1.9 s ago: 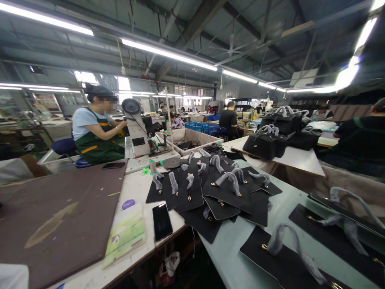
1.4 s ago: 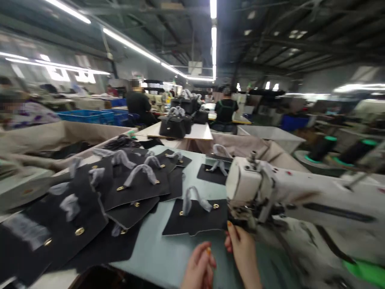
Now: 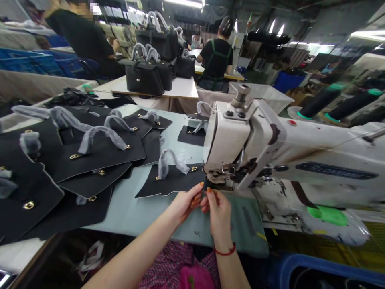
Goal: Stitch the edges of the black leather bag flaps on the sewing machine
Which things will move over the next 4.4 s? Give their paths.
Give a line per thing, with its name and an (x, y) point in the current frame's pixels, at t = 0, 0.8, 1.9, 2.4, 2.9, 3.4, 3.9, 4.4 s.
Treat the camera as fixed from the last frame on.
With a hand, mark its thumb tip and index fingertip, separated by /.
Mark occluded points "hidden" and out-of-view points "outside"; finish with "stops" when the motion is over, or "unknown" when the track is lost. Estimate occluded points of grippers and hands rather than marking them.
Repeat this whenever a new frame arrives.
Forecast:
right hand: (209, 190)/(204, 201) (248, 216)/(247, 191) unknown

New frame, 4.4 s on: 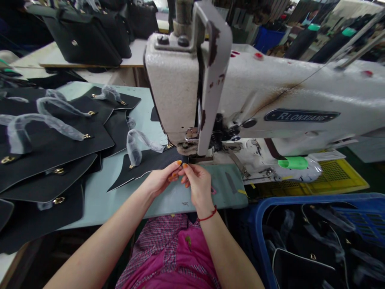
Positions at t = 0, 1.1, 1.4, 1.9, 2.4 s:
black leather bag flap with plastic-wrapped handle: (148, 164) (147, 159) (145, 164) (153, 185) (155, 193)
left hand: (180, 162)/(176, 174) (180, 154)/(174, 167) (180, 154)/(176, 167) (180, 156)/(187, 166) (174, 151)/(174, 145)
right hand: (186, 164)/(181, 171) (181, 175)/(177, 176) (183, 176)/(179, 177) (196, 176)/(193, 170) (178, 161)/(178, 176)

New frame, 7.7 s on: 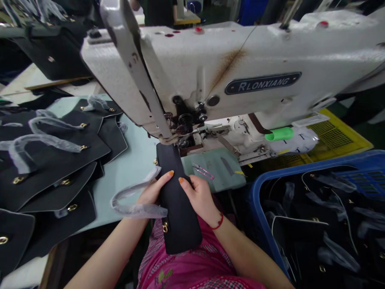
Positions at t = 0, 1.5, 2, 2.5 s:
black leather bag flap with plastic-wrapped handle: (176, 198) (170, 184) (167, 174) (165, 169)
right hand: (180, 180)/(187, 191) (177, 159)/(184, 171) (176, 151)/(182, 162) (177, 150)/(181, 163)

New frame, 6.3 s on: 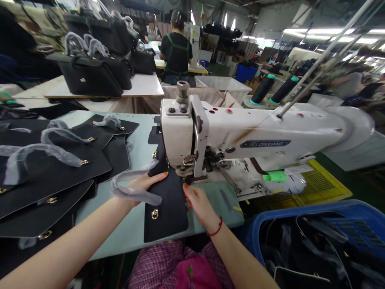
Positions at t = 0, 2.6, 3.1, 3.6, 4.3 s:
black leather bag flap with plastic-wrapped handle: (167, 195) (177, 194) (176, 192) (171, 188) (167, 178)
right hand: (184, 187)/(178, 200) (192, 178)/(195, 186) (192, 178)/(194, 188) (187, 181)/(189, 193) (182, 187)/(182, 197)

